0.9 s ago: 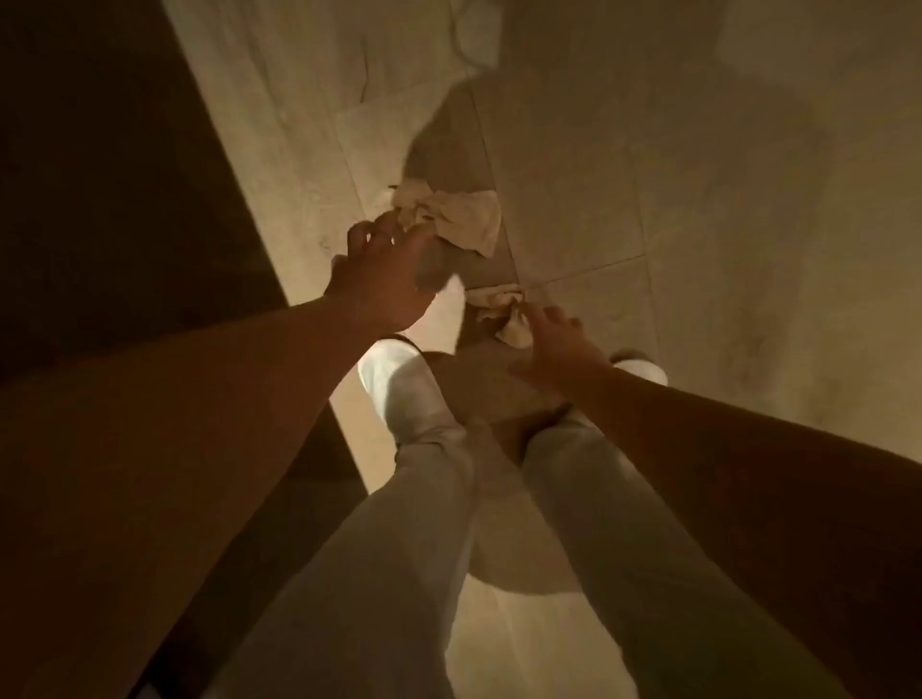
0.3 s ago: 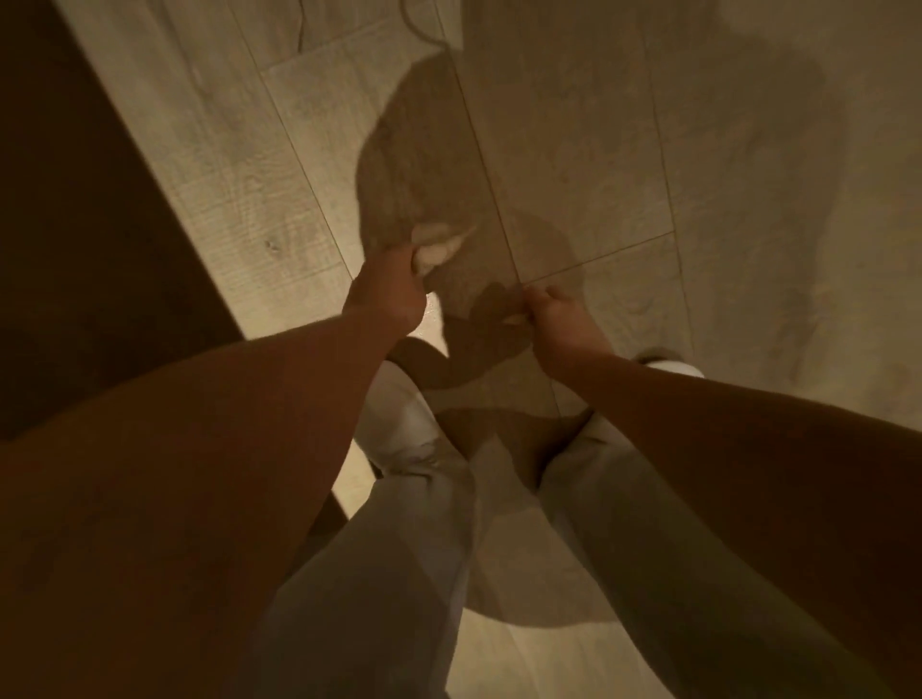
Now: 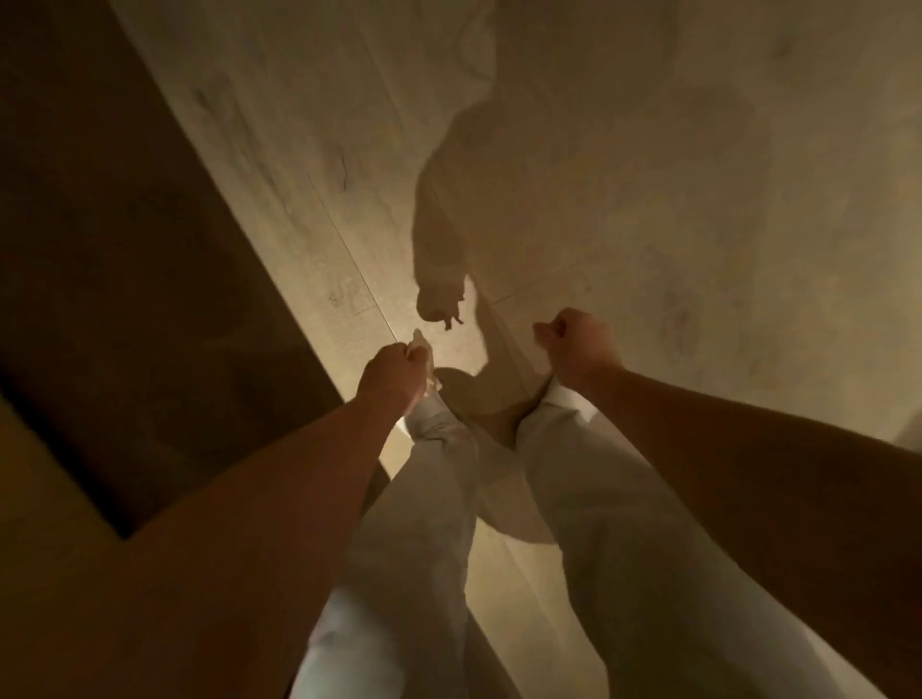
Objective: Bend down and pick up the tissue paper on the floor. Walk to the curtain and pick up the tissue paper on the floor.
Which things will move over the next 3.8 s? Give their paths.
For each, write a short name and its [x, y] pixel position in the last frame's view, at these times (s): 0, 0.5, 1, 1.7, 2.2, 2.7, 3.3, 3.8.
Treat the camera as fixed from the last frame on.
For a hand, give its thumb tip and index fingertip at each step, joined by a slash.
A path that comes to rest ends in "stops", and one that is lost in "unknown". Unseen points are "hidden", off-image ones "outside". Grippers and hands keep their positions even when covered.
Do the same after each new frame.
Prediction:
large crumpled beige tissue: [424, 357] [847, 240] hidden hidden hidden hidden hidden hidden
small crumpled beige tissue: [552, 325] outside hidden hidden outside hidden hidden hidden
left hand: [418, 347]/[422, 371] [659, 131]/[645, 146] unknown
right hand: [540, 323]/[548, 343] outside unknown

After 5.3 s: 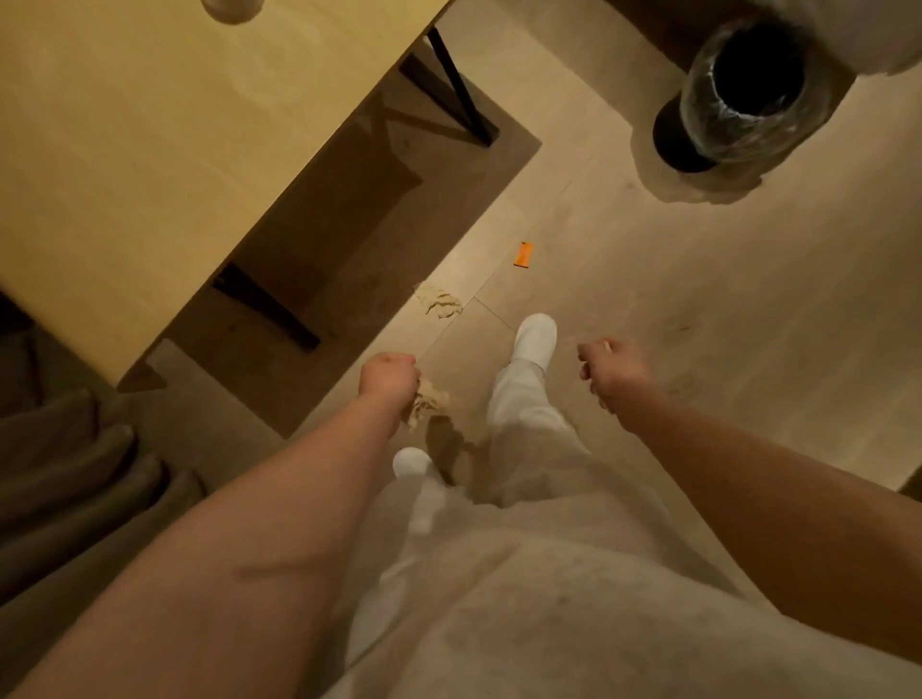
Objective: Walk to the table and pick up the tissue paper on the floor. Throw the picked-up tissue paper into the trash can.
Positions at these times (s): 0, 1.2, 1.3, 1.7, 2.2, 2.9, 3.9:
crumpled beige tissue: [426, 402] [456, 315] [455, 318] [465, 307] hidden hidden hidden
crumpled pale tissue: [439, 301] [441, 296] [444, 299] [461, 288] [551, 251] [801, 37] [784, 49]
orange wrapper: [523, 255] [521, 251] [519, 257] [525, 256] [634, 207] outside hidden
left hand: [407, 367]/[418, 359] [457, 297]/[441, 290] [451, 296]/[440, 294] [462, 281]/[458, 284] [551, 225]/[542, 231] [827, 1]/[785, 36] [776, 35]/[759, 58]
right hand: [585, 347]/[582, 364] [510, 260]/[523, 242] [511, 258]/[522, 248] [523, 253]/[525, 261] [629, 206]/[623, 204] outside/[921, 29] [821, 42]/[797, 60]

